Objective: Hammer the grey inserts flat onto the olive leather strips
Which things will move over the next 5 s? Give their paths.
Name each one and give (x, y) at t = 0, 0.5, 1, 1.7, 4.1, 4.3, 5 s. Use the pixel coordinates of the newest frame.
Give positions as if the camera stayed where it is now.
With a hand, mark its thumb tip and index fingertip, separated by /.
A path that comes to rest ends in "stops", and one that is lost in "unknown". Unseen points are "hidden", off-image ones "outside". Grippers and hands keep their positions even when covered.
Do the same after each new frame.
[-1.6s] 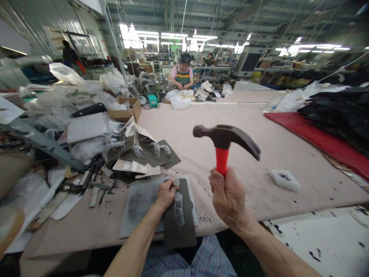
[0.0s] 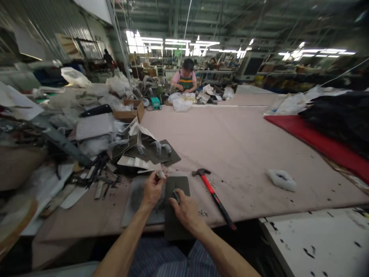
claw hammer with red and black handle: (213, 194) (213, 194) (212, 191) (202, 169) (211, 186) stops
small cylindrical metal punch: (160, 175) (171, 174) (173, 174) (177, 178) (160, 180) stops
olive leather panel with grey insert: (168, 153) (168, 153) (168, 153) (168, 153) (168, 153) (165, 152) (180, 177)
left hand: (166, 175)/(163, 170) (177, 176)/(174, 173) (177, 177)/(176, 175) (178, 181)/(180, 180) (165, 180)/(164, 179) stops
right hand: (173, 196)/(177, 189) (181, 193)/(185, 182) (212, 197)/(212, 196) (206, 177)/(209, 184) (152, 158)/(149, 158) (166, 149)/(167, 146) (181, 169)/(182, 164)

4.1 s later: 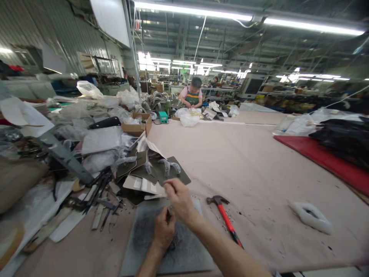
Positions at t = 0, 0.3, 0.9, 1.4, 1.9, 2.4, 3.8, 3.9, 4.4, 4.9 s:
claw hammer with red and black handle: (228, 223) (228, 223) (228, 223) (228, 223) (228, 223) (235, 227) (229, 224) (229, 225) (237, 237) (237, 237)
small cylindrical metal punch: (171, 211) (171, 209) (171, 210) (171, 210) (182, 206) (185, 209) (187, 214) (187, 212) (176, 199) (181, 205)
olive leather panel with grey insert: (178, 172) (174, 172) (193, 207) (190, 249) (191, 249) (193, 252) (193, 252) (193, 252) (189, 248) (194, 254)
left hand: (177, 212)/(176, 210) (176, 211)/(176, 209) (177, 213)/(175, 209) (178, 212)/(172, 205) (188, 208)/(184, 204) (189, 213)/(189, 209) (189, 217)/(191, 213) (189, 217)/(191, 213) (184, 201)/(179, 197) (188, 209)/(184, 202)
right hand: (165, 186)/(161, 185) (176, 171)/(177, 167) (196, 199)/(197, 191) (192, 255)/(191, 237) (191, 251)/(191, 239) (226, 229)/(228, 223) (231, 229)/(231, 237) (229, 230)/(228, 228) (197, 243)/(193, 236) (189, 234)/(191, 222)

